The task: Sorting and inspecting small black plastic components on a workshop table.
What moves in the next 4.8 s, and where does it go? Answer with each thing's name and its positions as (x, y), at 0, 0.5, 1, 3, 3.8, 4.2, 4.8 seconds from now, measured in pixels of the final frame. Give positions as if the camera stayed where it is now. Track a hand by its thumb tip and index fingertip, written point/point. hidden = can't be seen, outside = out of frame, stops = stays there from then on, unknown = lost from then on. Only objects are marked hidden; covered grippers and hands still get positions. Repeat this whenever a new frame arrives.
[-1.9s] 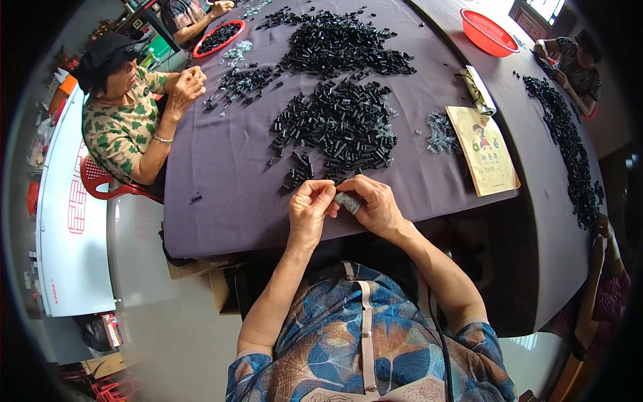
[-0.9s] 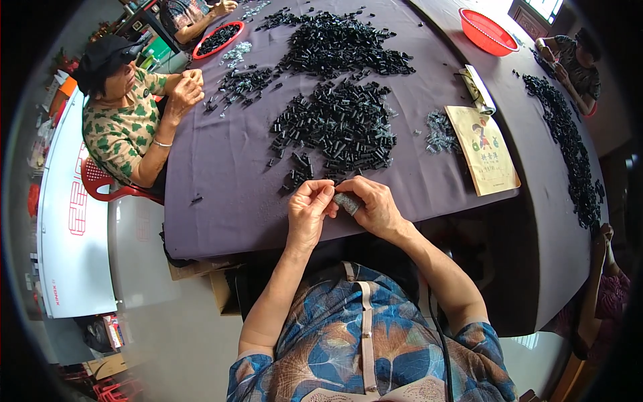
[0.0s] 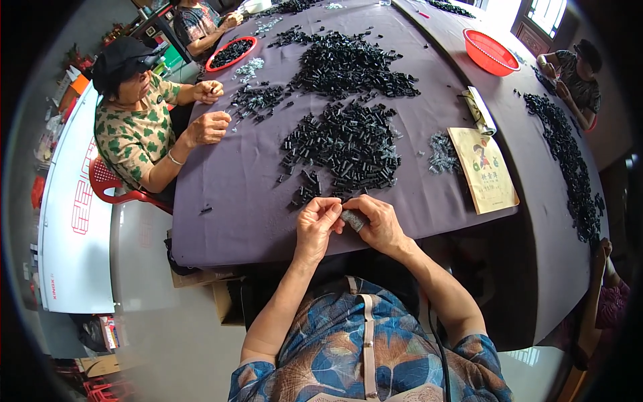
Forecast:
small black plastic component: (342, 205) (342, 204) (340, 205) (309, 202) stops
left hand: (336, 204)/(338, 201) (335, 204)/(337, 200) (335, 205)/(336, 201) (302, 200)/(305, 197) stops
right hand: (351, 220)/(347, 206) (351, 219)/(348, 205) (352, 220)/(347, 206) (365, 214)/(353, 198) (362, 211)/(351, 195) (364, 214)/(351, 194) (398, 178)/(427, 141)

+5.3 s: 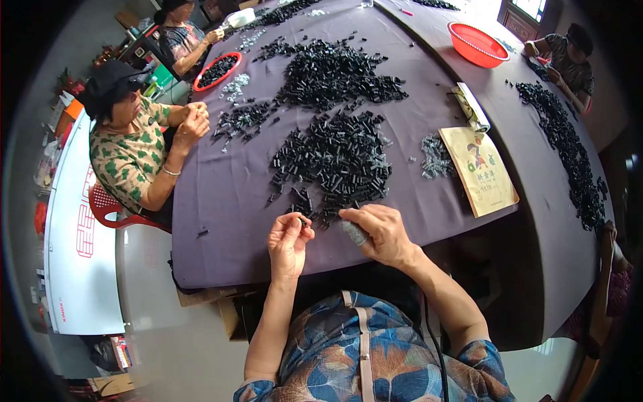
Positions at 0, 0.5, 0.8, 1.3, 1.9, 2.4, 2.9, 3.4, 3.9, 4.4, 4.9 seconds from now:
small black plastic component: (302, 222) (303, 221) (303, 220) (304, 221) (304, 220) (303, 220) (303, 220) (304, 219) (305, 218) (308, 218) (326, 218)
right hand: (359, 229)/(346, 210) (377, 196)/(419, 155) (391, 189)/(435, 147) (351, 239)/(342, 225) (350, 239)/(340, 225) (347, 239)/(339, 226) (348, 237)/(339, 224) (356, 218)/(351, 208) (360, 222)/(348, 208) (350, 217)/(351, 208) (345, 231)/(341, 217)

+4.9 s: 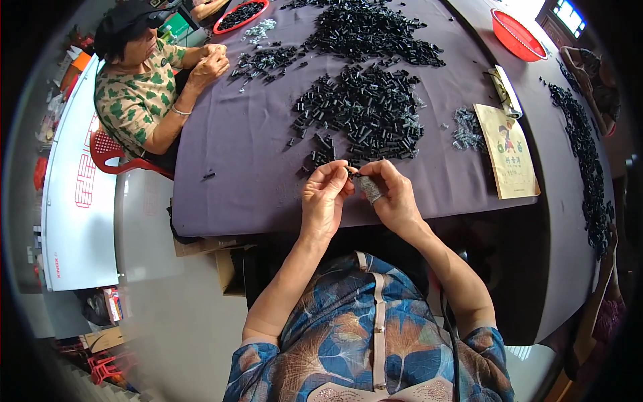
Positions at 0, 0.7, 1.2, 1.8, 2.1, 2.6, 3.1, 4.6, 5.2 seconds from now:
small black plastic component: (350, 171) (349, 173) (349, 175) (348, 171) (351, 176) (350, 172) (351, 177) (357, 184) (359, 185)
left hand: (342, 169)/(343, 161) (342, 174)/(343, 163) (341, 173)/(341, 162) (343, 173)/(341, 162) (347, 176)/(346, 165) (349, 174)/(349, 163) (347, 180)/(346, 167) (352, 185)/(350, 166) (352, 183)/(350, 164)
right hand: (367, 188)/(366, 172) (359, 185)/(361, 179) (358, 186)/(361, 180) (360, 185)/(362, 179) (359, 191)/(360, 183) (363, 192)/(360, 182) (358, 193)/(363, 180) (348, 208)/(348, 173) (351, 205)/(350, 179)

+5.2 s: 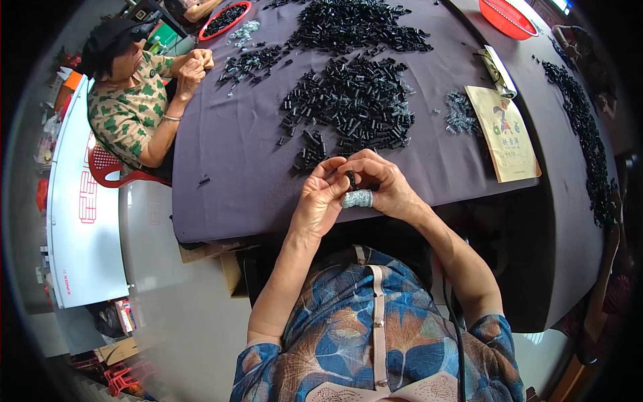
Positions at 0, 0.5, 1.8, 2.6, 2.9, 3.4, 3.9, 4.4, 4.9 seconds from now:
small black plastic component: (351, 179) (351, 181) (335, 158) (342, 163) stops
left hand: (343, 178)/(341, 159) (346, 182)/(343, 161) (331, 162)/(330, 148) (337, 169)/(336, 153) (339, 168)/(338, 153) (338, 168)/(337, 154) (338, 168)/(336, 155) stops
right hand: (345, 200)/(341, 174) (344, 203)/(344, 177) (388, 156)/(383, 144) (373, 169)/(372, 161) (382, 172)/(374, 160) (374, 172)/(370, 159) (352, 177)/(358, 168) stops

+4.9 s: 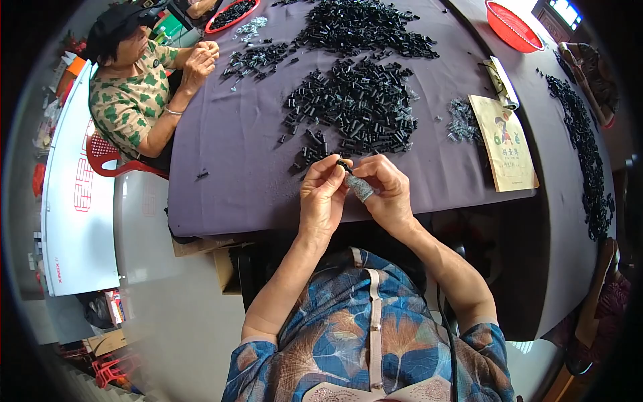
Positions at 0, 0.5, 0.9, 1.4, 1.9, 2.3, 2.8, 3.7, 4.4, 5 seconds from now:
small black plastic component: (344, 166) (347, 166) (349, 165) (349, 168) (356, 179) stops
left hand: (337, 170)/(334, 157) (340, 170)/(338, 158) (345, 171)/(342, 155) (345, 171)/(341, 156) (350, 179)/(348, 161) (350, 176)/(346, 159) (351, 177)/(347, 160) (349, 178)/(349, 161) (350, 179)/(351, 162) (354, 177)/(354, 161)
right hand: (352, 183)/(357, 173) (361, 190)/(355, 176) (363, 188)/(356, 174) (351, 190)/(356, 161) (348, 201)/(351, 174) (347, 203)/(352, 176) (350, 198)/(354, 175) (351, 193)/(350, 172) (354, 193)/(353, 174) (357, 190)/(357, 173)

